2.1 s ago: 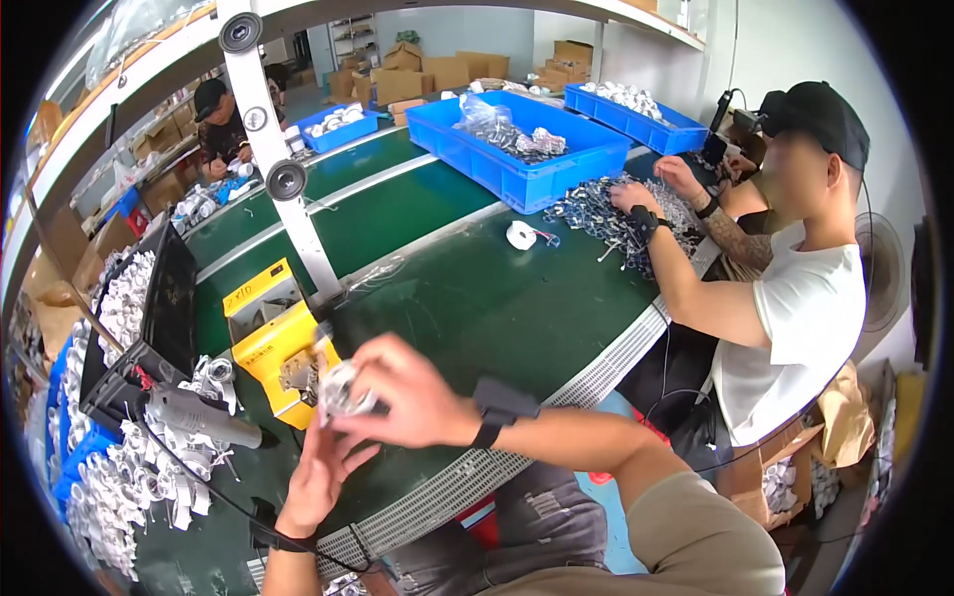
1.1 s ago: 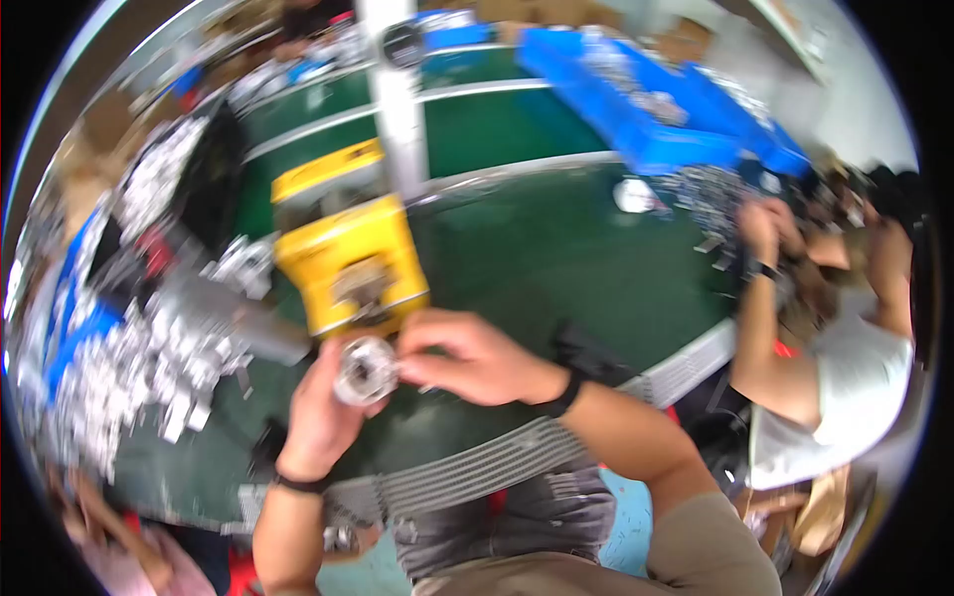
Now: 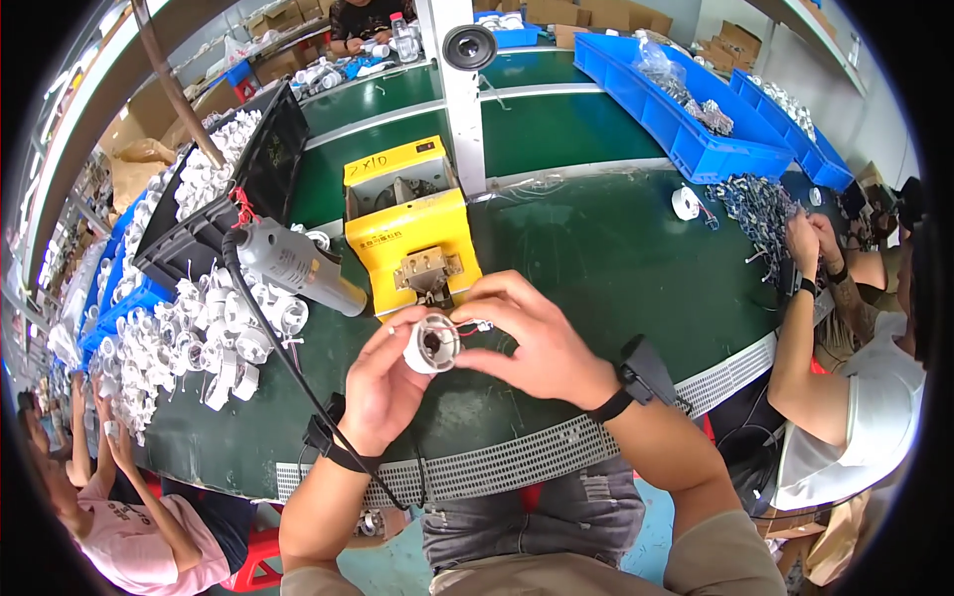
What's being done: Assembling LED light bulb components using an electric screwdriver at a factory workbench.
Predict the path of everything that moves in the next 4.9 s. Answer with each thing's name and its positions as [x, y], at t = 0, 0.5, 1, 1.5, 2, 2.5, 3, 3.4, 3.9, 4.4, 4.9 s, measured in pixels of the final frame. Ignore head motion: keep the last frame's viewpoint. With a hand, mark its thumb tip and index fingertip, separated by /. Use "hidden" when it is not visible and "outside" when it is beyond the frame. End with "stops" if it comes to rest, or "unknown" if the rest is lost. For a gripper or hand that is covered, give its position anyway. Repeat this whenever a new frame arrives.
gray electric screwdriver: [298, 265] [298, 265] [298, 265] [298, 265] [429, 177] [438, 178] [449, 231] [456, 254] [454, 239] [301, 262] [301, 262]
white round housing with wires: [432, 344] [426, 350] [431, 355] [452, 354] [453, 346] [459, 345] [456, 345] [453, 345] [452, 349] [367, 352] [282, 353]
white round housing with wires: [686, 203] [686, 203] [686, 203] [686, 203] [686, 203] [686, 203] [686, 203] [686, 203] [686, 203] [626, 260] [476, 381]
left hand: [401, 330]/[429, 309] [401, 352]/[411, 318] [405, 354]/[428, 315] [456, 348]/[457, 313] [453, 338]/[462, 320] [457, 340]/[465, 322] [452, 339]/[464, 323] [451, 335]/[461, 323] [444, 334]/[454, 318] [297, 360]/[276, 312] [420, 393]/[429, 348]
right hand: [467, 347]/[464, 321] [450, 364]/[447, 347] [450, 354]/[460, 331] [454, 313]/[455, 296] [404, 204]/[420, 161] [429, 182]/[442, 158] [442, 240]/[445, 215] [442, 260]/[447, 230] [418, 284]/[421, 250] [655, 172]/[694, 168] [465, 421]/[444, 349]

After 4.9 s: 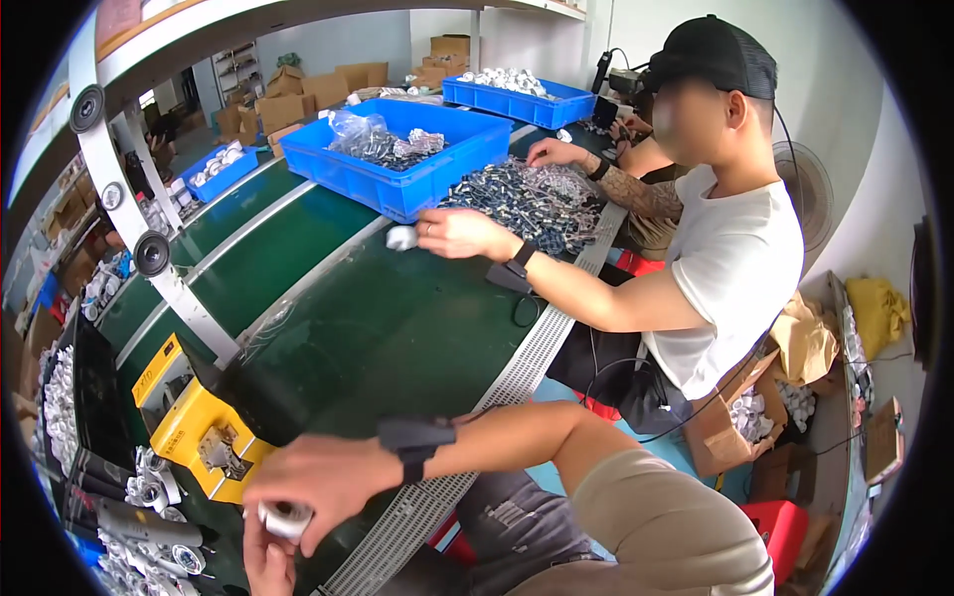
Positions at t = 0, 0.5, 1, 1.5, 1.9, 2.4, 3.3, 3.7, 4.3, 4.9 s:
gray electric screwdriver: [142, 526] [142, 526] [142, 526] [142, 526] [142, 526] [142, 526] [106, 527] [126, 451] [128, 462] [152, 517]
white round housing with wires: [285, 519] [276, 528] [281, 512] [302, 510] [281, 504] [288, 502] [295, 492] [297, 489] [295, 486] [287, 492]
left hand: [274, 542]/[267, 504] [305, 548]/[265, 508] [253, 513]/[271, 477] [272, 501]/[294, 476] [252, 507]/[259, 471] [280, 513]/[269, 469] [280, 497]/[275, 474] [287, 491]/[283, 469] stops
right hand: [317, 546]/[258, 504] [283, 503]/[285, 500] [298, 492]/[310, 502] [303, 505]/[297, 490] [305, 497]/[296, 491] [302, 496]/[282, 482] [156, 506]/[134, 451] [160, 402]/[162, 346] [169, 404]/[170, 368] [205, 456]/[199, 416]

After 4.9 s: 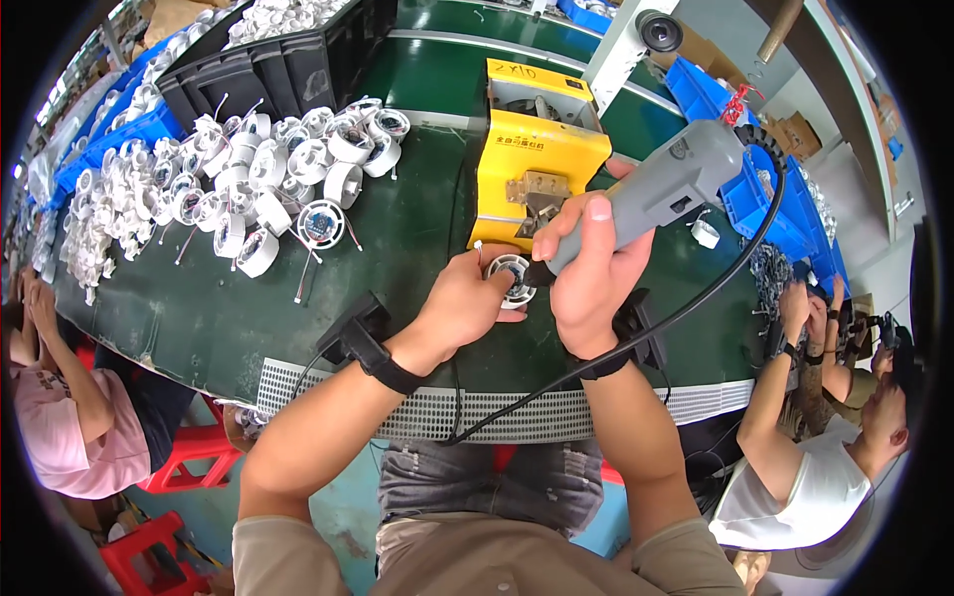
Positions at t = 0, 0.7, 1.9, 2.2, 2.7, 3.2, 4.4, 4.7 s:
gray electric screwdriver: [644, 194] [618, 197] [482, 118] [482, 118] [482, 118] [482, 118] [482, 118] [448, 125]
white round housing with wires: [510, 280] [376, 220] [319, 224] stops
white round housing with wires: [705, 232] [705, 232] [497, 327] [487, 305] [494, 300] [488, 272] [510, 285] [510, 285]
left hand: [512, 273]/[522, 263] [372, 215]/[358, 183] [528, 324]/[540, 312] [520, 290]/[532, 283] [510, 261]/[531, 282] [499, 249]/[514, 233] [530, 293]/[538, 253] [516, 275]/[521, 254]
right hand: [600, 197]/[607, 164] [651, 220]/[615, 177] [545, 307]/[537, 286] [550, 318]/[548, 307] [533, 307]/[546, 304] [561, 298]/[561, 286] [549, 266]/[560, 236] [410, 194]/[462, 121]

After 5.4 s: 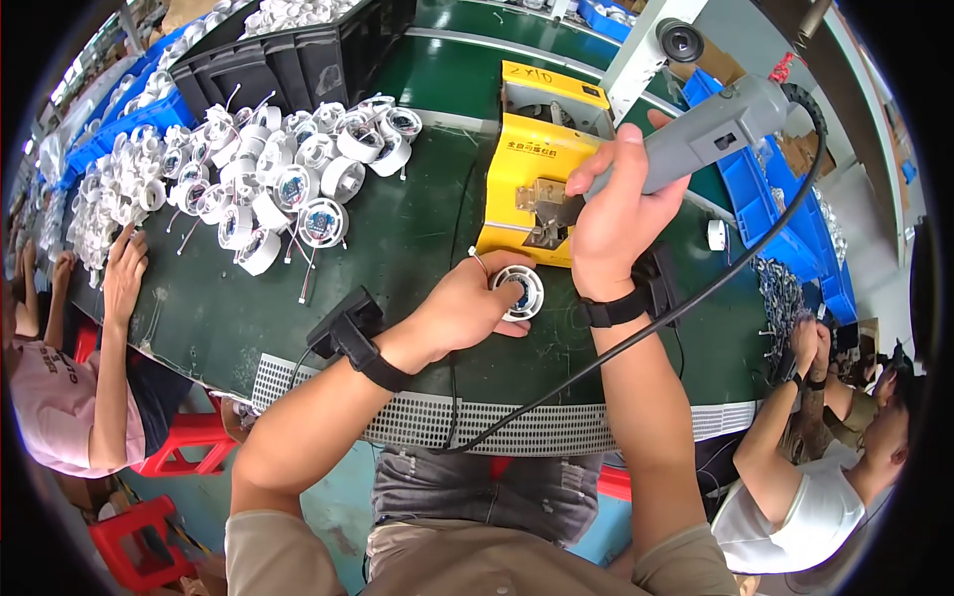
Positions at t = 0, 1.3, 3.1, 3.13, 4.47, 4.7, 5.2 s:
gray electric screwdriver: [686, 146] [652, 204] [491, 152] stops
white round housing with wires: [717, 235] [717, 235] [513, 314] [512, 313] [510, 298] [516, 293] [525, 312]
left hand: [523, 288]/[534, 273] [516, 277]/[522, 271] [534, 347]/[512, 293] [534, 346]/[510, 293] [531, 286]/[547, 254] [543, 292]/[551, 234] [553, 316]/[570, 257]
right hand: [631, 126]/[650, 115] [583, 215]/[596, 181] [550, 327]/[543, 309] [550, 326]/[542, 316] [582, 330]/[575, 315] [583, 327]/[574, 307] [560, 321]/[578, 297]

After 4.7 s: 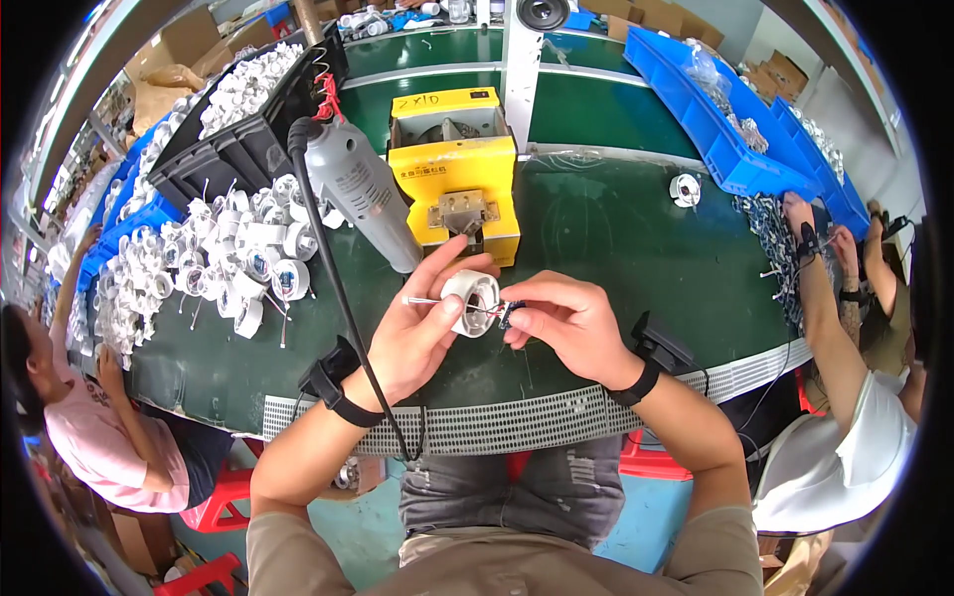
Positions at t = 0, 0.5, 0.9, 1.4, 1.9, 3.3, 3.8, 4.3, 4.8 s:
gray electric screwdriver: [362, 191] [362, 191] [362, 191] [362, 191] [556, 109] [540, 172] [521, 179] [347, 194] [347, 194]
white round housing with wires: [471, 302] [483, 320] [486, 319] [475, 321] [469, 307] [457, 299] [458, 302] hidden hidden
white round housing with wires: [684, 189] [684, 189] [684, 189] [684, 189] [684, 189] [684, 189] [684, 189] [681, 173] [562, 283]
left hand: [456, 298]/[466, 242] [476, 317]/[491, 258] [494, 316]/[502, 259] [485, 318]/[502, 293] [480, 302]/[492, 282] [469, 288]/[482, 274] [471, 288]/[485, 274] [283, 247]/[241, 217] [456, 351]/[459, 329]
right hand: [516, 320]/[502, 303] [503, 319]/[510, 292] [501, 317]/[499, 284] [434, 266]/[455, 191] [506, 132]/[523, 90] [501, 204]/[499, 169] [477, 229]/[478, 190] [649, 155]/[699, 164] [572, 307]/[555, 256]

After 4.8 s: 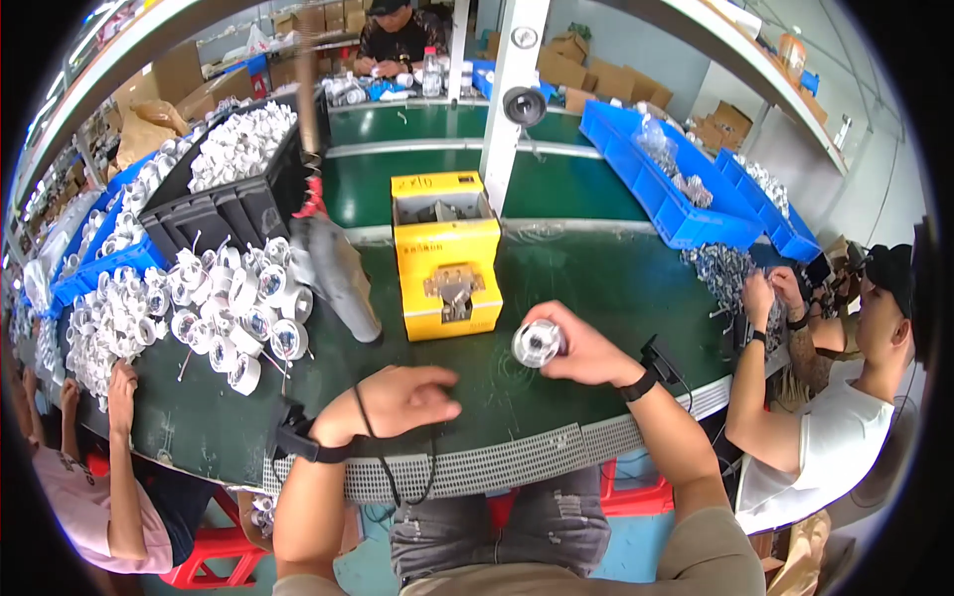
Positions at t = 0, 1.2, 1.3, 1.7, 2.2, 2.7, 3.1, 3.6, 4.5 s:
white round housing with wires: [537, 343] [463, 372] [466, 371] [470, 367] [476, 375] [459, 358] [458, 352] [476, 367] [479, 384]
left hand: [450, 405]/[448, 387] [462, 392]/[472, 334] [463, 393]/[471, 333] [473, 397]/[481, 341] [471, 366]/[487, 346] [440, 341]/[460, 332] [452, 359]/[463, 342] [467, 365]/[479, 319] [486, 379]/[491, 341]
right hand: [546, 363]/[529, 319] [504, 364]/[502, 379] [496, 377]/[500, 395] [492, 380]/[498, 399] [488, 374]/[488, 378] [501, 365]/[507, 355] [502, 367]/[499, 358] [494, 364]/[489, 348] [495, 367]/[489, 356]

